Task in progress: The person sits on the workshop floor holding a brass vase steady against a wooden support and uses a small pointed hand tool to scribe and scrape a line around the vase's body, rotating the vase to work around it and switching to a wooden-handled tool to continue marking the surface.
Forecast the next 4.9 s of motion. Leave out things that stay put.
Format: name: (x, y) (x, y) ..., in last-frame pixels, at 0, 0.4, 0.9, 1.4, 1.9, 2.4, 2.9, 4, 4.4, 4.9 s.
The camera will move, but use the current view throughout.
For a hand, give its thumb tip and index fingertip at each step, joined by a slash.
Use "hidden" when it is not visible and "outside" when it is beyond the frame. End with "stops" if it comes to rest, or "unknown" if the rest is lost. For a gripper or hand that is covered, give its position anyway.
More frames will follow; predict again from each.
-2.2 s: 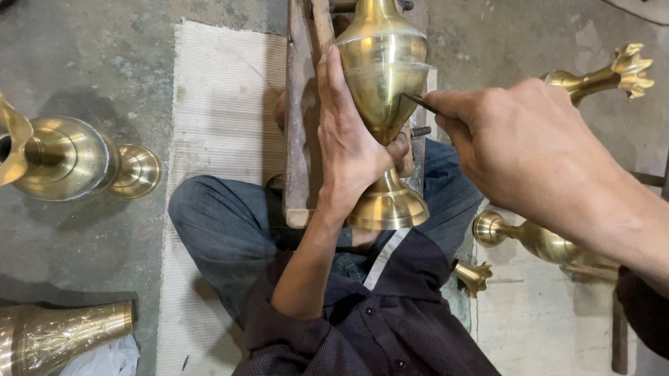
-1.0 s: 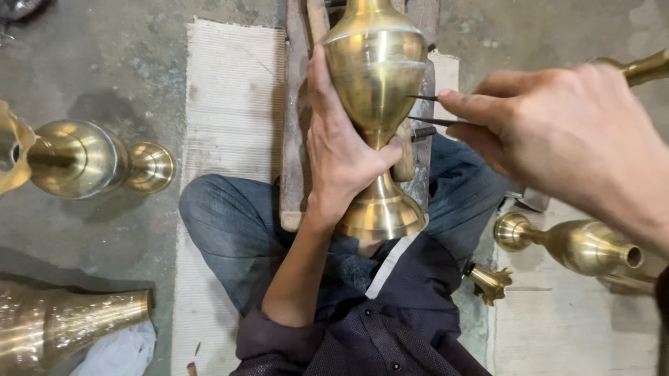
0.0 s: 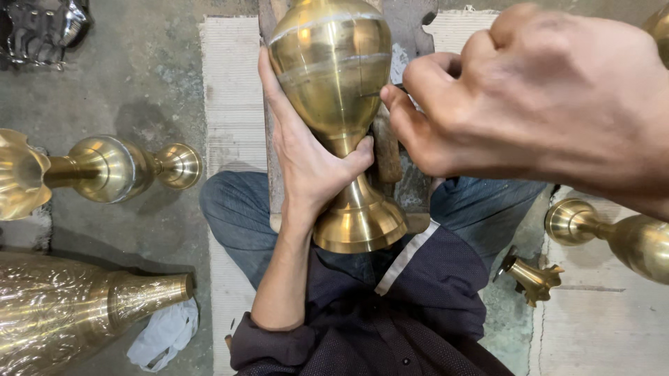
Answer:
plain brass vase: (337, 104) (337, 103) (338, 101) (342, 92) (342, 95) (341, 100) (343, 102) (342, 97) stops
black metal divider compass: (402, 89) (415, 89) (411, 90) (508, 146) (480, 148) (450, 145) (435, 151) (426, 149) stops
left hand: (368, 140)/(255, 58) (368, 139)/(258, 59) (373, 139)/(252, 57) (357, 131)/(265, 69) (358, 141)/(275, 74) (378, 134)/(253, 39) (380, 123)/(289, 49) (370, 117)/(269, 51) (373, 112)/(275, 50) (376, 110)/(276, 50)
right hand: (460, 89)/(463, 67) (455, 86)/(424, 67) (452, 87)/(417, 60) (484, 165)/(497, 112) (488, 147)/(475, 124) (433, 161)/(456, 125) (423, 162)/(438, 129) (416, 162)/(430, 129) stops

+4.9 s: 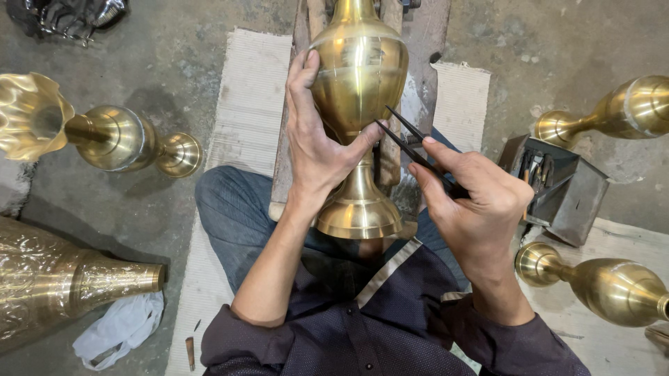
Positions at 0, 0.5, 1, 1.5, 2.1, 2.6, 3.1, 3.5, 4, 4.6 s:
black metal divider compass: (424, 155) (423, 136) (423, 133) (425, 132) (419, 121) (377, 109) (365, 106) (364, 108) (354, 109) (409, 118)
left hand: (384, 123)/(311, 55) (382, 125)/(313, 55) (384, 126)/(316, 54) (384, 127)/(316, 56) (391, 142)/(303, 56) (386, 156)/(297, 67) (384, 158)/(303, 71) (382, 155)/(304, 72) (384, 153)/(306, 69) (377, 154)/(300, 73)
right hand: (415, 165)/(431, 138) (417, 151)/(421, 123) (416, 148)/(420, 119) (420, 149)/(421, 117) (417, 138)/(423, 114) (400, 121)/(389, 99) (405, 122)/(376, 95) (401, 123)/(378, 109) (389, 126)/(372, 113) (413, 135)/(410, 104)

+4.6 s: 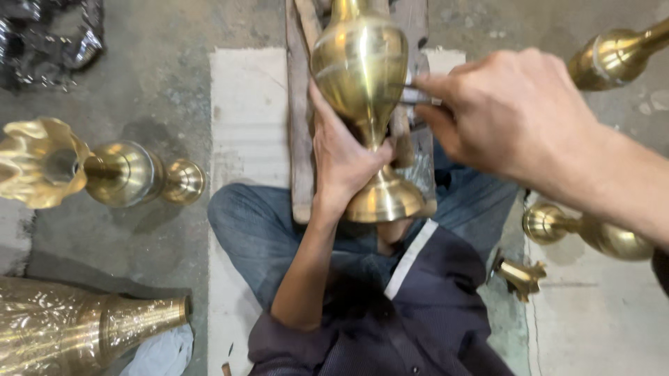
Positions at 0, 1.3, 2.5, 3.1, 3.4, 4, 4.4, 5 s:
black metal divider compass: (423, 96) (391, 86) (429, 93) (485, 120) (456, 119) (441, 131) (440, 133) (435, 120)
left hand: (389, 140)/(305, 76) (380, 148)/(305, 77) (381, 145)/(300, 86) (372, 144)/(296, 88) (383, 130)/(326, 71) (387, 118)/(318, 45) (384, 119)/(319, 47) (387, 115)/(321, 42)
right hand: (431, 110)/(421, 83) (432, 75)/(447, 64) (467, 99)/(440, 79) (479, 137)/(471, 99) (467, 126)/(458, 91) (434, 146)/(443, 112) (433, 146)/(440, 114) (436, 138)/(435, 109)

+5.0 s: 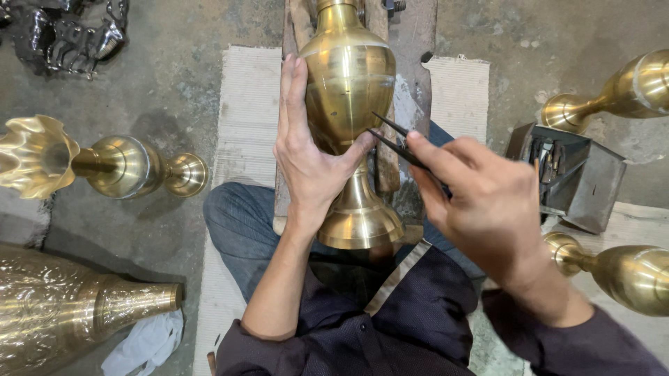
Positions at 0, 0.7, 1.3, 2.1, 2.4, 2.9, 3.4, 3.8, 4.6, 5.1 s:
black metal divider compass: (413, 149) (420, 139) (418, 133) (372, 119) (366, 119) (383, 120) (436, 126) (414, 124) (409, 113) (400, 107)
left hand: (373, 135)/(299, 59) (373, 133)/(304, 60) (386, 147)/(296, 64) (394, 160)/(289, 88) (394, 154)/(291, 86) (391, 158)/(291, 85) (376, 163)/(288, 87) (375, 165)/(286, 87) (369, 166)/(284, 87) (368, 164)/(284, 84)
right hand: (413, 169)/(412, 139) (418, 162)/(416, 127) (420, 150)/(418, 118) (388, 135)/(385, 117) (377, 134)/(375, 115) (400, 135)/(397, 120) (434, 150)/(430, 116) (436, 132)/(420, 116) (462, 112)/(438, 105) (444, 102)/(446, 89)

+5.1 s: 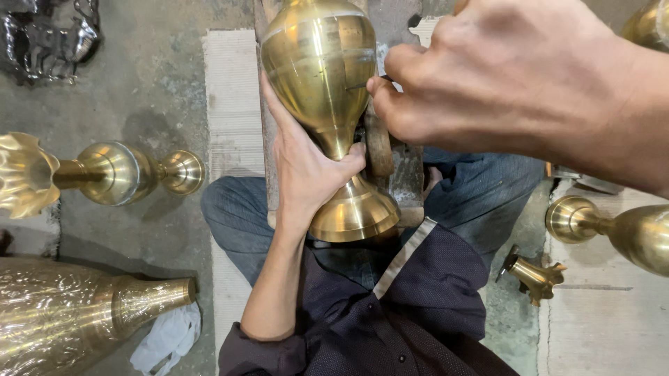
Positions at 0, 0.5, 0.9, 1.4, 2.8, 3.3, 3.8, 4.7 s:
plain brass vase: (326, 96) (326, 97) (325, 97) (326, 97) (327, 62) (323, 49) (301, 81) (306, 73)
black metal divider compass: (383, 79) (386, 80) (362, 87) (477, 102) (495, 193) (470, 214) (451, 238) (451, 238)
left hand: (357, 145)/(254, 67) (357, 144)/(253, 67) (359, 144)/(256, 64) (360, 136)/(259, 74) (340, 110)/(288, 58) (331, 93)/(290, 47) (292, 114)/(289, 97) (307, 99)/(287, 68)
right hand: (429, 68)/(431, 53) (443, 77)/(438, 64) (423, 68)/(463, 62) (463, 125)/(451, 87) (484, 197)/(497, 172) (459, 218)/(478, 198) (550, 236)/(550, 235) (495, 270)/(492, 269)

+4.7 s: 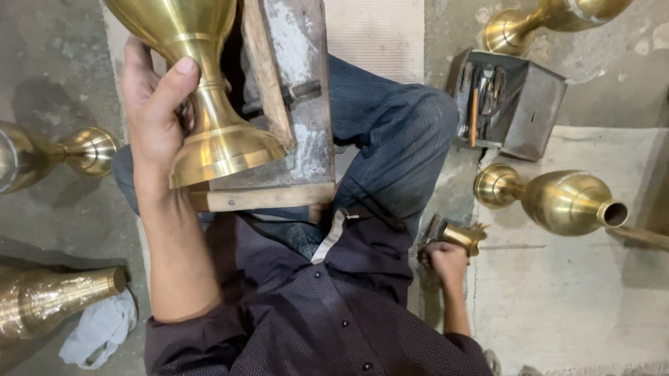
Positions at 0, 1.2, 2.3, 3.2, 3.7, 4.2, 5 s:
plain brass vase: (188, 31) outside outside outside outside outside outside
left hand: (187, 63)/(168, 24) (225, 54)/outside (226, 58)/outside (222, 53)/outside (212, 45)/outside (216, 49)/outside (226, 55)/(156, 1)
right hand: (426, 238)/(424, 237) outside outside outside outside outside outside

